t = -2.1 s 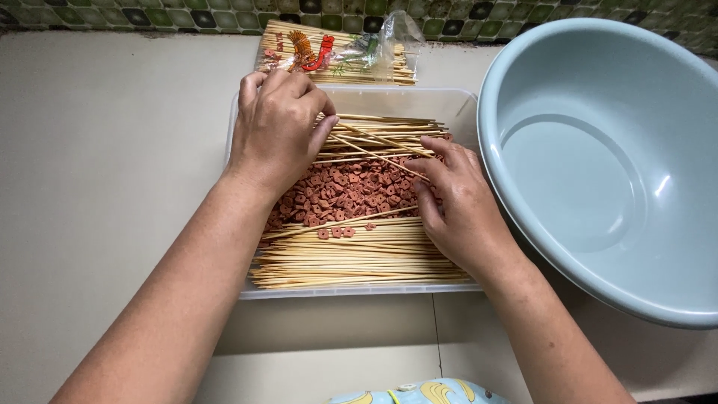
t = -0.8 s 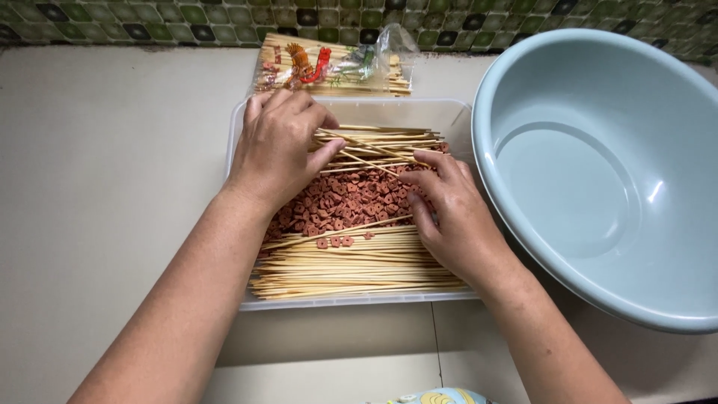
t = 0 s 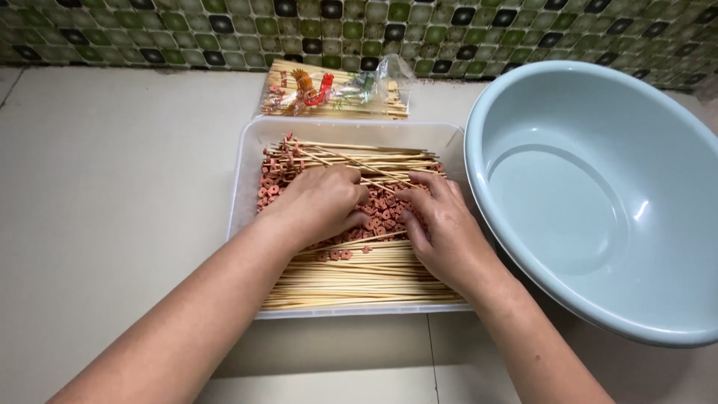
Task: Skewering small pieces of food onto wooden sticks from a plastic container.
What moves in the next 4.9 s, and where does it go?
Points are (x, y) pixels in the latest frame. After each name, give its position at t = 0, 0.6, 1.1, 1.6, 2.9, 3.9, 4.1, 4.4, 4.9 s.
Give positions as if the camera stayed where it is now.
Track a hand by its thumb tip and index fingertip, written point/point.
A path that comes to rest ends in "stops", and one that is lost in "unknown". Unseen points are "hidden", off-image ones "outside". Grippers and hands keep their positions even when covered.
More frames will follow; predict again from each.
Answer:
wooden skewer: (346, 172) (346, 172) (353, 175) (360, 165) stops
wooden skewer: (339, 245) (339, 245) (339, 245) (339, 245) (344, 246) (339, 250) (342, 243) (344, 231) (345, 229)
left hand: (361, 219)/(353, 204) (357, 211)/(353, 204) (361, 188)/(351, 192) (352, 182)/(348, 178) (366, 227)/(355, 220) (356, 229)/(356, 219) (354, 230)/(357, 225) (352, 223)/(361, 215) (352, 224)/(362, 214)
right hand: (408, 216)/(393, 198) (407, 222)/(395, 210) (405, 223)/(396, 214) (403, 224)/(395, 216) (394, 245)/(383, 233) (395, 258)/(389, 251) (399, 251)/(390, 246) (406, 244)/(387, 238) (402, 241)/(383, 238)

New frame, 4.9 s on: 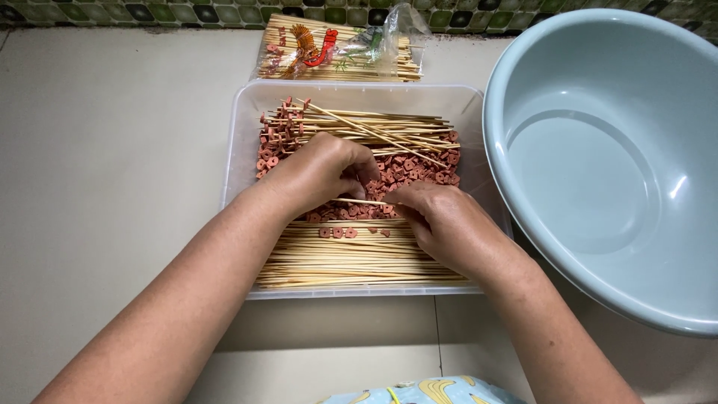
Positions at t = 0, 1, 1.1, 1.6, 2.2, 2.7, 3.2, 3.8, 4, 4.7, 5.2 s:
wooden skewer: (350, 200) (368, 128) (369, 134) (370, 137) (369, 139) (370, 139) (370, 140) (370, 141) stops
small reddish food slice: hidden hidden (311, 99) (321, 104) (318, 106) (324, 107) hidden hidden hidden hidden hidden
left hand: (358, 194)/(368, 184) (311, 113)/(320, 101) (310, 118)/(318, 106) (315, 114)/(322, 101) (312, 106)/(310, 92) (316, 109)/(319, 99) (322, 109)/(325, 105) (321, 101)/(326, 105) (319, 101)/(325, 110) (319, 104)/(322, 115) (318, 104)/(321, 117)
right hand: (411, 213)/(391, 210) (424, 187)/(405, 162) (424, 189)/(405, 160) (425, 188)/(400, 154) (424, 187)/(400, 156) (424, 188)/(400, 155) (424, 187)/(401, 155) (426, 180)/(400, 156) (425, 181)/(399, 157) (421, 184)/(399, 161) (421, 185)/(397, 162)

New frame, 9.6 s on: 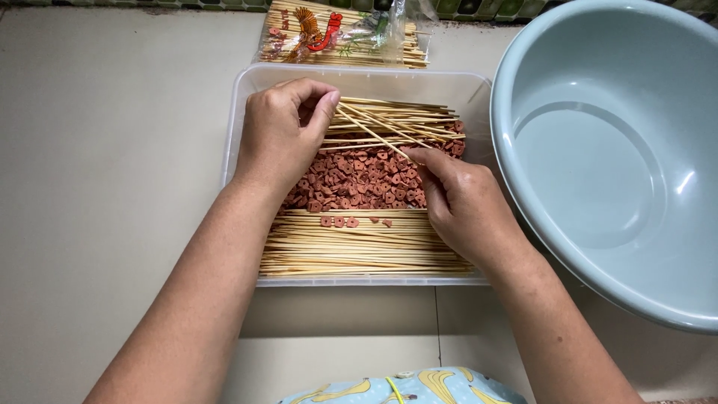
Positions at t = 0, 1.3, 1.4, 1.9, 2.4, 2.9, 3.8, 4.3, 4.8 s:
left hand: (325, 100)/(333, 103) (321, 92)/(332, 97) (322, 91)/(332, 92) (333, 104)/(332, 97) (312, 84)/(309, 75) (314, 85)/(307, 68) (306, 86)/(308, 69) (338, 101)/(329, 86) (323, 109)/(327, 104)
right hand: (431, 176)/(408, 155) (430, 176)/(408, 154) (428, 176)/(409, 155) (424, 177)/(416, 165) (429, 178)/(419, 165) (430, 176)/(422, 170) (432, 173)/(423, 157) (447, 183)/(421, 172) (431, 176)/(419, 147)

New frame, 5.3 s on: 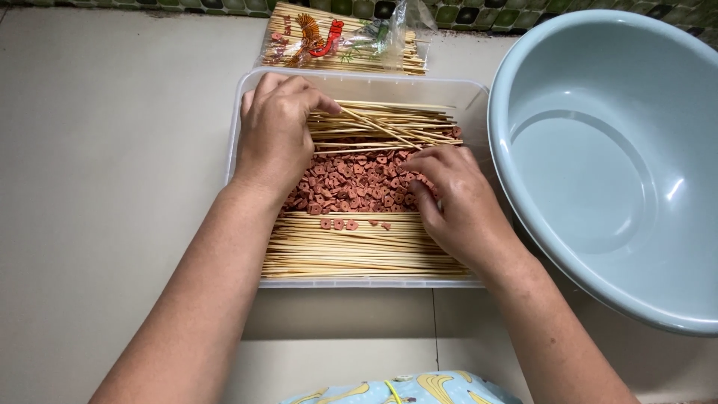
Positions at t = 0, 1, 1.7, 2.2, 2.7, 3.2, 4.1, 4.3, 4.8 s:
left hand: (299, 110)/(331, 115) (317, 119)/(319, 111) (374, 177)/(376, 179) (369, 202)/(367, 179) (366, 196)/(371, 185) (362, 191)/(375, 186) (327, 167)/(332, 175) (329, 171)/(332, 182) (341, 190)/(345, 177)
right hand: (418, 188)/(406, 172) (391, 223)/(397, 212) (407, 228)/(398, 220) (409, 230)/(398, 221) (409, 227)/(398, 221) (412, 221)/(403, 216) stops

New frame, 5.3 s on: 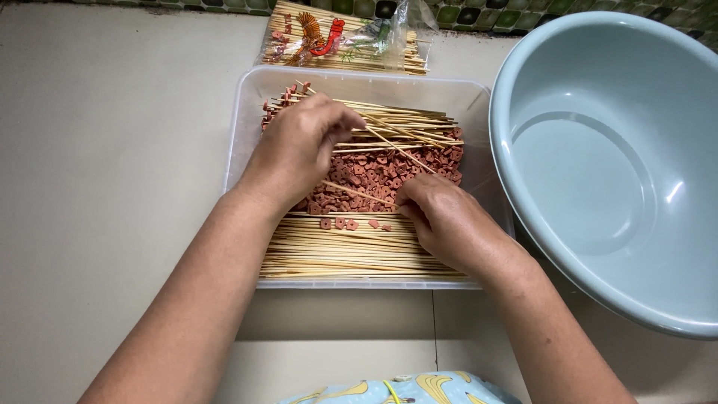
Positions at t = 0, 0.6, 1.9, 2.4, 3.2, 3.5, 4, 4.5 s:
wooden skewer: (355, 193) (368, 136) stops
left hand: (336, 134)/(353, 129) (316, 93)/(322, 87) (328, 104)/(328, 94) (333, 110)/(328, 93) (330, 109)/(330, 106) stops
right hand: (410, 211)/(402, 209) (428, 186)/(415, 166) (433, 183)/(410, 162) (432, 184)/(410, 161) (431, 184)/(418, 166) (429, 185)/(416, 170) stops

